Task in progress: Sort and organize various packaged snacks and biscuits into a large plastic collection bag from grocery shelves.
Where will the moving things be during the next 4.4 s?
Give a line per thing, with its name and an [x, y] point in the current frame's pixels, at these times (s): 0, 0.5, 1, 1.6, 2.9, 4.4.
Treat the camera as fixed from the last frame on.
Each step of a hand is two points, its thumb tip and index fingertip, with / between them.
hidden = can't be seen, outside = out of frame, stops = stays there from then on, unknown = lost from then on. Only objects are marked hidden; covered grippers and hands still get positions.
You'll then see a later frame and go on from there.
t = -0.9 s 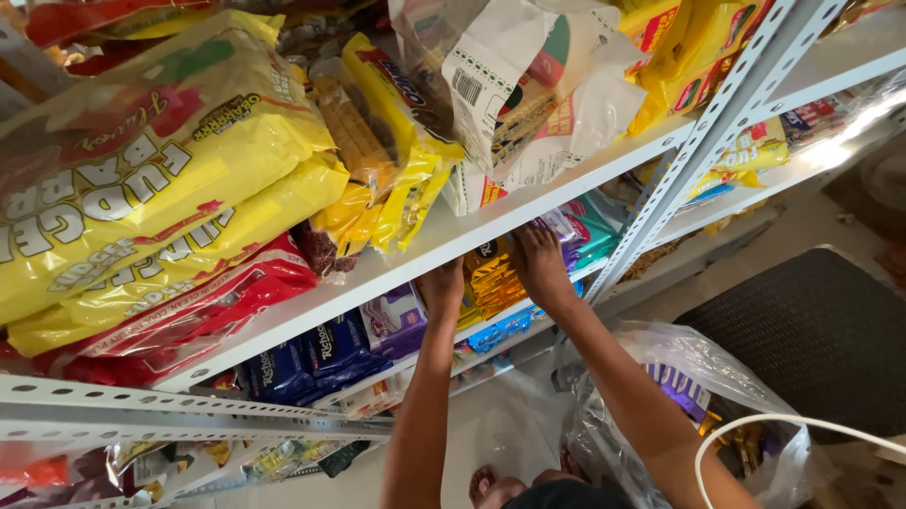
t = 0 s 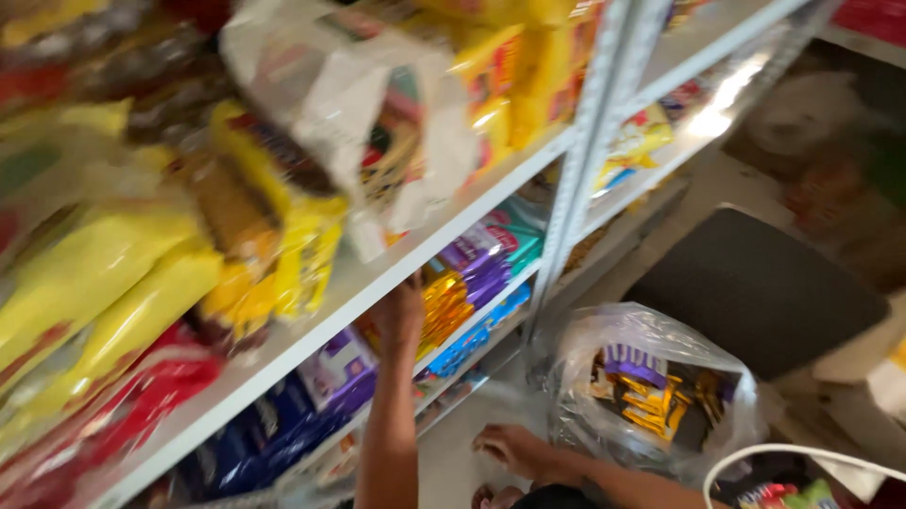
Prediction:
left hand: [414, 264]/[400, 265] [420, 267]/[408, 261] [392, 282]/[369, 273] [357, 289]/[369, 276] [468, 419]/[452, 396] outside/[467, 504]
right hand: [485, 452]/[476, 446] [514, 467]/[513, 461] [592, 484]/[587, 475] [565, 488]/[572, 485] [558, 506]/outside [607, 404]/[611, 400]

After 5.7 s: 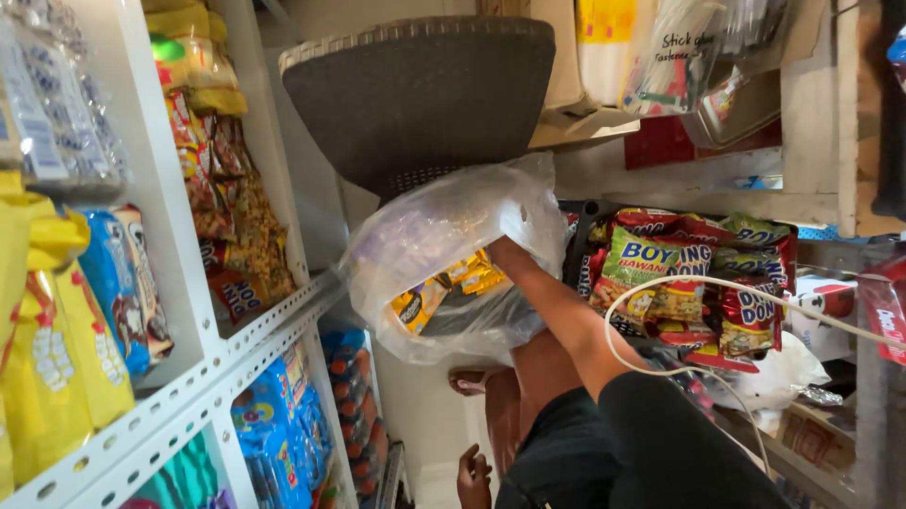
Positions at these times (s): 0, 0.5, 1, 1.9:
large clear plastic bag: [453, 260] [453, 260] [460, 248] [471, 262]
purple snack packet: hidden [488, 255] [463, 308] [463, 308]
left hand: [481, 451]/[477, 444] [480, 452]/[477, 443] [472, 457]/[469, 450] [461, 438]/[456, 427]
right hand: [491, 240]/[488, 223] [478, 310]/[472, 297] [522, 194]/[522, 174] [535, 272]/[523, 263]

